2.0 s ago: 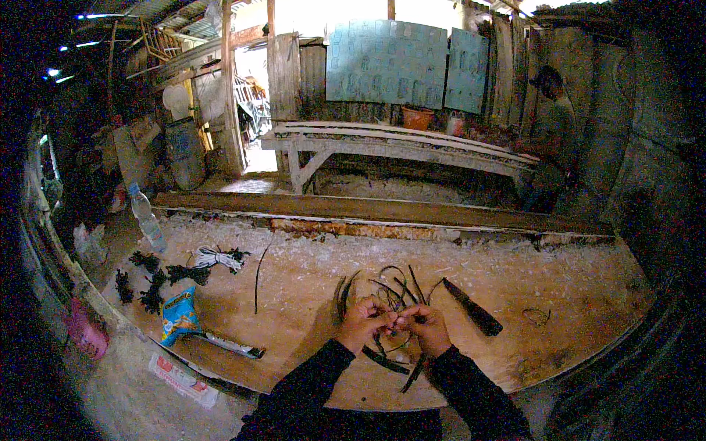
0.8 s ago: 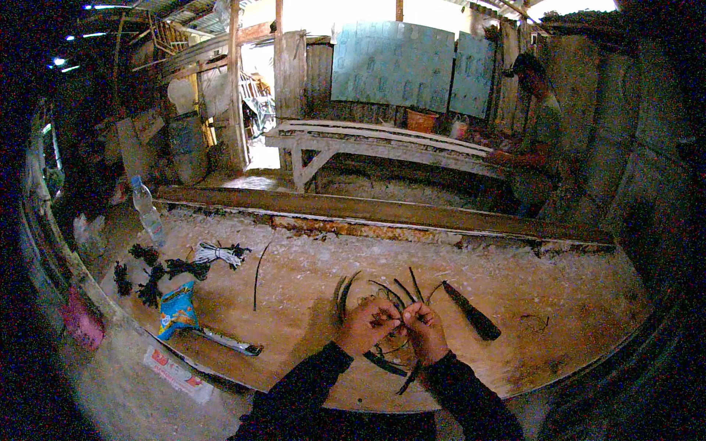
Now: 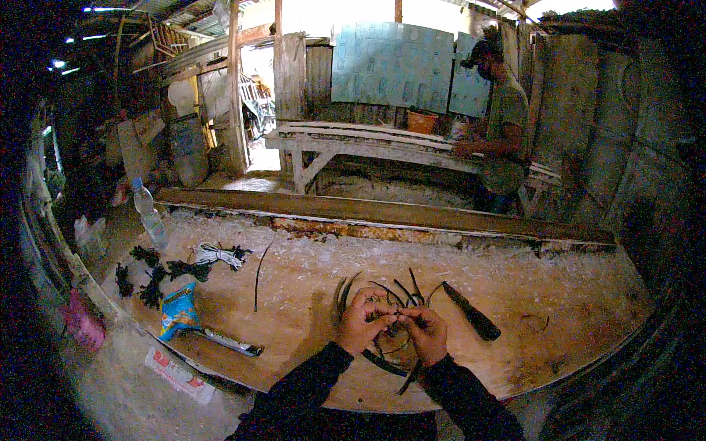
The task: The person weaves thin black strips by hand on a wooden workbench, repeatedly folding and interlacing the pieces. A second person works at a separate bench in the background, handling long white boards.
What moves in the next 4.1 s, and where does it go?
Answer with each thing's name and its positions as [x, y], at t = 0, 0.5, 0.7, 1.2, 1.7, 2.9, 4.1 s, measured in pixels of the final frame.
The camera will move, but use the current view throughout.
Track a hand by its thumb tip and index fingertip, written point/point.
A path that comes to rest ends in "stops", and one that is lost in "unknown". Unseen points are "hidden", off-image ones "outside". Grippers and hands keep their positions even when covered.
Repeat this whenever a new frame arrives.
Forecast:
left hand: [393, 318]/[383, 295] [392, 318]/[385, 311] [392, 316]/[381, 304] [390, 316]/[392, 311] [390, 316]/[392, 307] [389, 319]/[386, 317] [390, 321]/[391, 314]

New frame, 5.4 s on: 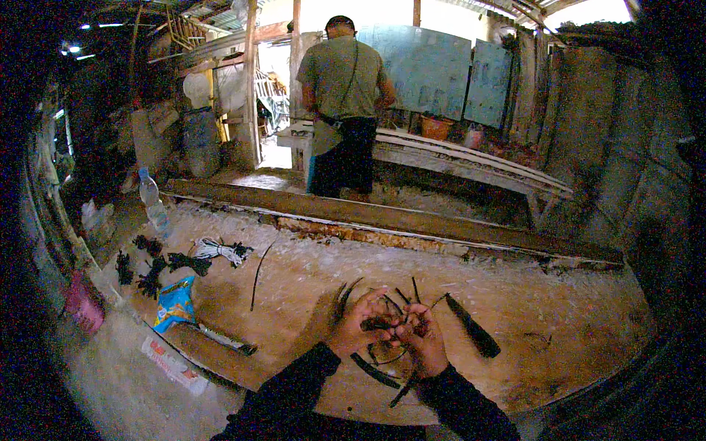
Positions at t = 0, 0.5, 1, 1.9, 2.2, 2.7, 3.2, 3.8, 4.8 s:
tangled thin black cord: [390, 331] [390, 329] [386, 325] [391, 327] [392, 325] [370, 326] [385, 330] [382, 330] [385, 323]
left hand: [390, 334]/[390, 301] [380, 320]/[382, 306] [371, 311]/[372, 303] [386, 335]/[388, 310] [381, 327]/[378, 316] [357, 305]/[356, 298] [378, 323]/[378, 317] [367, 312]/[361, 310] [393, 351]/[390, 347]
right hand: [399, 326]/[406, 313] [417, 312]/[415, 311] [426, 308]/[414, 301] [410, 320]/[415, 308] [418, 312]/[418, 308] [390, 344]/[382, 342] [400, 331]/[409, 328] [406, 326]/[407, 325] [417, 313]/[423, 314]

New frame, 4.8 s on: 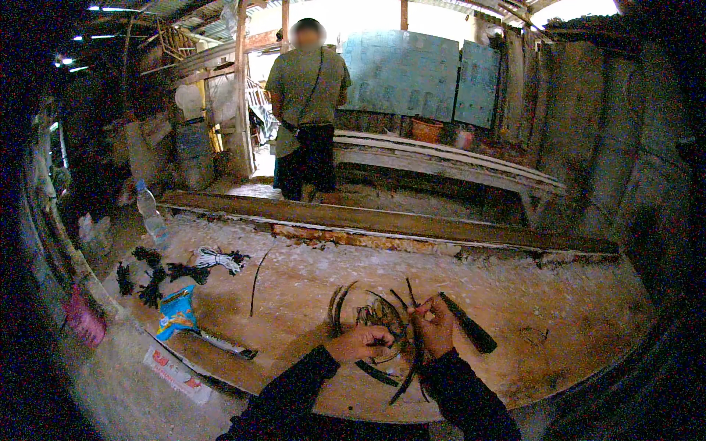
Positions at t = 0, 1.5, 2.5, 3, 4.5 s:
left hand: [390, 350]/[387, 346] [394, 349]/[389, 345] [370, 318]/[368, 315] [394, 350]/[385, 344] [396, 352]/[387, 344]
right hand: [412, 313]/[418, 314] [415, 308]/[420, 306] [396, 335]/[399, 332] [412, 314]/[414, 308] [413, 311]/[414, 310]

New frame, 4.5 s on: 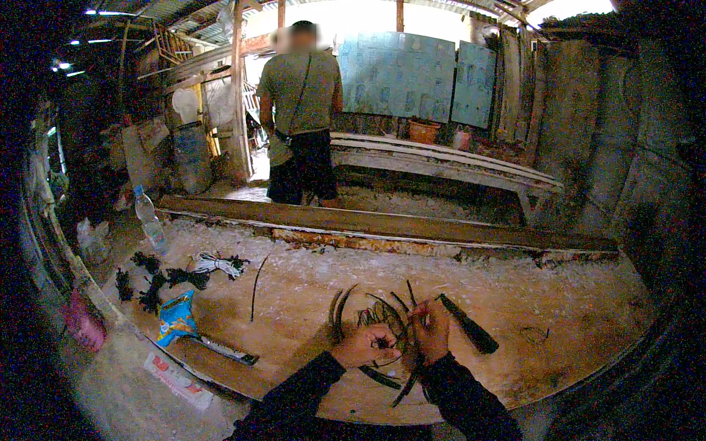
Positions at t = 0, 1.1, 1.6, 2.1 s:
left hand: [398, 355]/[389, 347] [364, 317]/[362, 315] [384, 331]/[381, 328] [399, 352]/[390, 349]
right hand: [414, 314]/[415, 312] [372, 364]/[368, 354] [401, 327]/[406, 326] [413, 319]/[412, 313]

